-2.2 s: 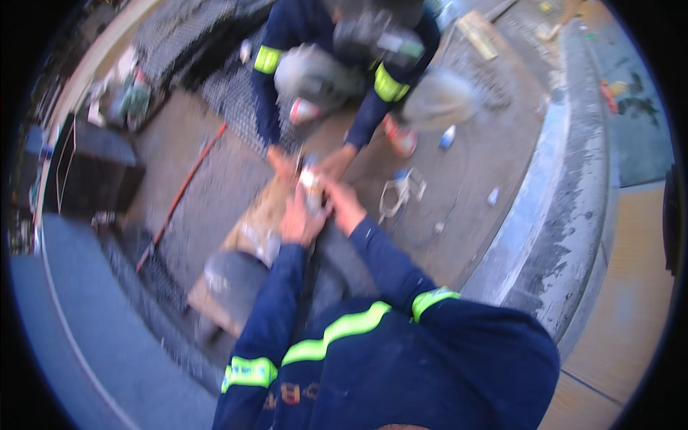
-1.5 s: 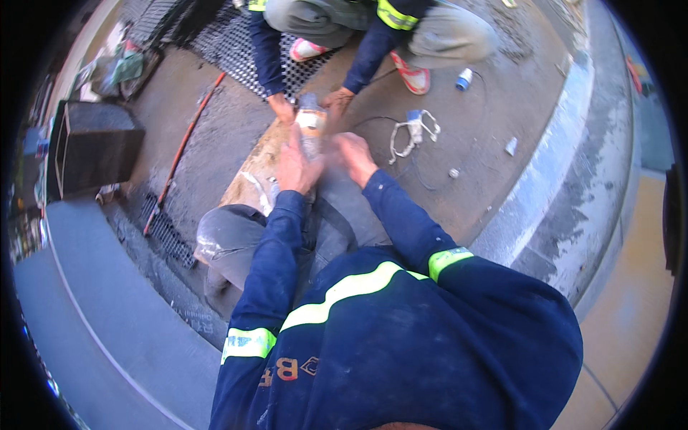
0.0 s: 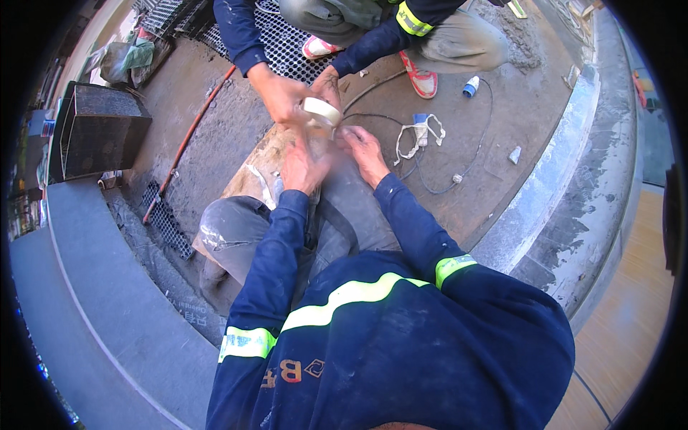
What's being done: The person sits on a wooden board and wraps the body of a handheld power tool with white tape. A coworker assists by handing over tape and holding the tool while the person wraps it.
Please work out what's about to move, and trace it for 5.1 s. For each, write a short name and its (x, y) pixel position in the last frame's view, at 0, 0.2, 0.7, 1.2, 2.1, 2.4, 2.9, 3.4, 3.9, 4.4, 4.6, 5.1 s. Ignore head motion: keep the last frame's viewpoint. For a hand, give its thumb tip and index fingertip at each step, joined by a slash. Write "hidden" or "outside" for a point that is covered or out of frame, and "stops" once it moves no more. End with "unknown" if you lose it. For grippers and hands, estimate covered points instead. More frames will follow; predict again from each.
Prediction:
orange and grey angle grinder: (319, 140) (319, 139) (320, 140) (326, 130) (326, 133) (329, 131) (332, 131) (331, 131) (332, 134) (334, 153) stops
left hand: (328, 158)/(302, 125) (329, 158)/(300, 123) (330, 156)/(303, 122) (333, 156)/(310, 122) (338, 151)/(305, 123) (337, 151)/(311, 124) (336, 149)/(315, 126) (335, 149)/(315, 127) (338, 151)/(318, 126) (325, 119)/(322, 131) (319, 109)/(329, 117) (324, 120)/(340, 124)
right hand: (345, 131)/(340, 130) (341, 128)/(336, 131) (324, 115)/(326, 126) (321, 115)/(322, 122) (319, 118)/(343, 123) (321, 116)/(337, 121) (325, 117)/(344, 120) (324, 117)/(340, 122) (328, 116)/(331, 120) (332, 118)/(335, 110) (339, 111)/(340, 104) (336, 119)/(349, 112)

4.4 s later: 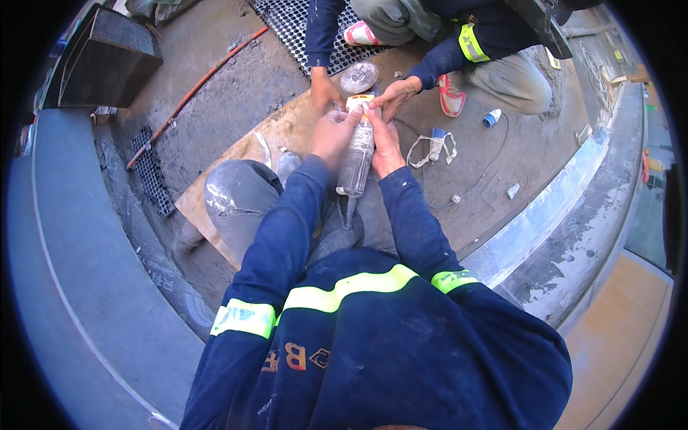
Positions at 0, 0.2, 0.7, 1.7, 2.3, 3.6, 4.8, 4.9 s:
orange and grey angle grinder: (357, 145) (365, 144) (364, 146) (299, 139) (250, 103) (202, 156) stops
left hand: (361, 109)/(350, 119) (360, 98)/(364, 108) (359, 110)/(372, 118) (303, 141)/(314, 136) (270, 99)/(254, 98) (204, 144)/(205, 146) (208, 144)/(206, 146) (209, 141)/(207, 143)
right hand: (367, 111)/(369, 103) (380, 106)/(378, 99) (376, 114)/(385, 109) (303, 98)/(297, 100) (278, 142)/(268, 116) (228, 177)/(232, 162) (219, 182)/(222, 167) (221, 179)/(224, 165)

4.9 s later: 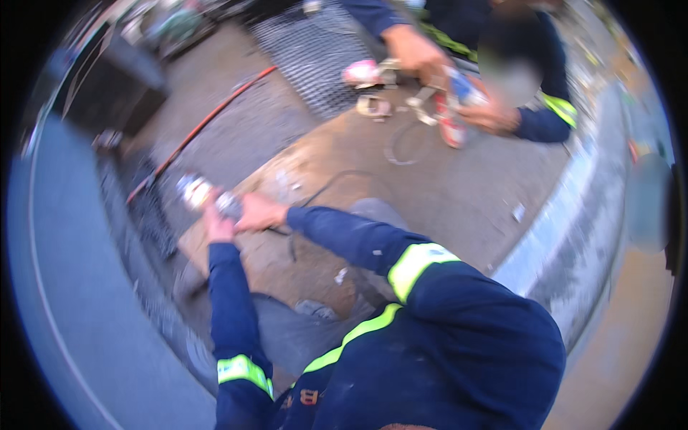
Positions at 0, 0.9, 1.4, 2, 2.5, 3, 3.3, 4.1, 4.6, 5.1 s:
orange and grey angle grinder: (211, 198) (226, 191) (232, 249) (200, 294) (235, 308) (262, 308) (111, 311) (276, 323) (289, 317) (296, 324)
left hand: (219, 187)/(216, 189) (223, 177)/(226, 176) (162, 322)/(153, 304) outside/(167, 426) (227, 300)/(229, 292) (255, 307)/(257, 285) (103, 308)/(109, 278) (270, 320)/(275, 302) (282, 316)/(288, 299) (292, 324)/(295, 306)
right hand: (231, 232)/(234, 216) (241, 214)/(242, 211) (216, 252)/(220, 250) (213, 309)/(215, 308) (274, 310)/(260, 286) (298, 333)/(291, 296) (166, 336)/(145, 276) (296, 317)/(290, 297) (284, 308)/(278, 294) (282, 310)/(276, 302)

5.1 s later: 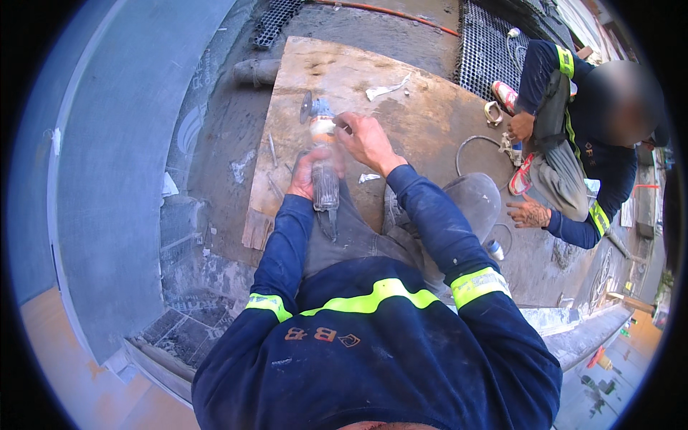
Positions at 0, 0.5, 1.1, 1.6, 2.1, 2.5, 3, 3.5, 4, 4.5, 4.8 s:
orange and grey angle grinder: (324, 157) (329, 159) (329, 162) (332, 158) (323, 157) (322, 164) (334, 181) (304, 155) (314, 180) (286, 157) (260, 162)
long strip of white tape: (323, 127) (327, 132) (326, 134) (331, 131) (342, 129) (354, 129) (349, 118) (359, 144) (361, 107) (368, 120) (313, 141)
left hand: (325, 152)/(337, 146) (335, 160)/(341, 157) (334, 157)/(341, 156) (341, 156)/(347, 155) (321, 154)/(337, 146) (314, 169)/(341, 159) (336, 202)/(344, 174) (310, 157)/(318, 154) (315, 202)/(332, 177) (293, 157)/(303, 149) (264, 171)/(283, 150)
right hand: (341, 128)/(340, 121) (337, 128)/(338, 124) (335, 132)/(339, 133) (341, 129)/(340, 123) (362, 123)/(357, 129) (368, 120)/(365, 123) (336, 65)/(332, 71) (393, 132)/(396, 130) (367, 101)/(368, 108) (453, 105)/(444, 98) (517, 102)/(515, 86)

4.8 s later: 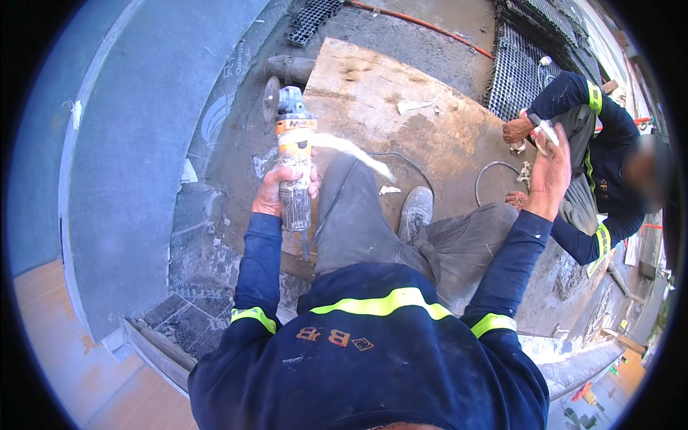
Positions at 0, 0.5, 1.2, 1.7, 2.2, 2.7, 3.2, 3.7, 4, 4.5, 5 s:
orange and grey angle grinder: (295, 161) (331, 185) (310, 183) (327, 179) (292, 186) (312, 199) (316, 186) (328, 173) (327, 172) stops
long strip of white tape: (349, 148) (357, 166) (394, 147) (429, 79) (524, 58) (416, 64) (386, 74) stops
left hand: (299, 172)/(318, 154) (326, 206)/(353, 187) (308, 197)/(333, 181) (334, 192)/(339, 182) (289, 189)/(309, 174) (313, 206)/(331, 192) (312, 187)/(335, 179) (337, 190)/(341, 182) (337, 186)/(340, 181) stops
right hand: (548, 141)/(548, 124) (364, 163)/(362, 159) (448, 138)/(452, 137) (499, 46)/(501, 39) (538, 48)/(536, 33) (445, 11)/outside (319, 163)/(320, 152) (324, 153)/(329, 147) (322, 150)/(318, 153) (320, 147)/(326, 152) (327, 138)/(314, 147)

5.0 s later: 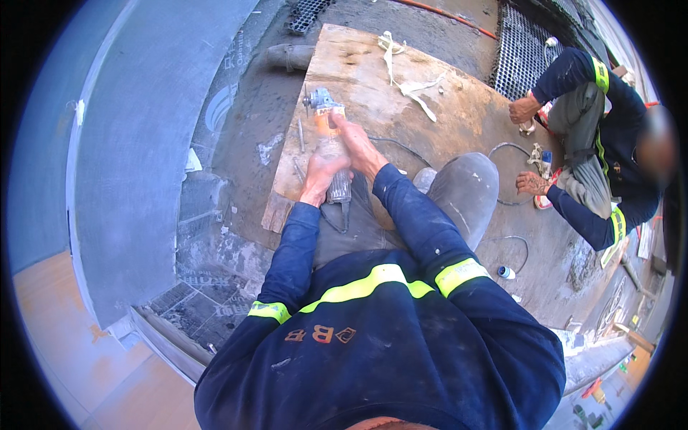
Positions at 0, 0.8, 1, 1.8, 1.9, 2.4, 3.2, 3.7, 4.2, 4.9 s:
orange and grey angle grinder: (332, 148) (334, 149) (318, 138) (283, 133) (304, 149) (325, 158) (310, 159) (314, 160) (339, 158) (344, 159)
left hand: (347, 159)/(345, 152) (347, 160)/(348, 147) (326, 152)/(335, 142) (287, 131)/(297, 124) (308, 150)/(315, 144) (335, 157)/(336, 152) (317, 166)/(323, 160) (324, 167)/(326, 167) (353, 163)/(350, 158) (359, 161)/(359, 159)
right hand: (335, 111)/(322, 123) (328, 121)/(336, 110) (337, 106)/(328, 106) (358, 117)/(357, 117) (347, 118)/(347, 125) (320, 135)/(318, 141) (306, 130)/(302, 135) (315, 131)/(303, 142) (340, 123)/(326, 136) (345, 125)/(332, 141)

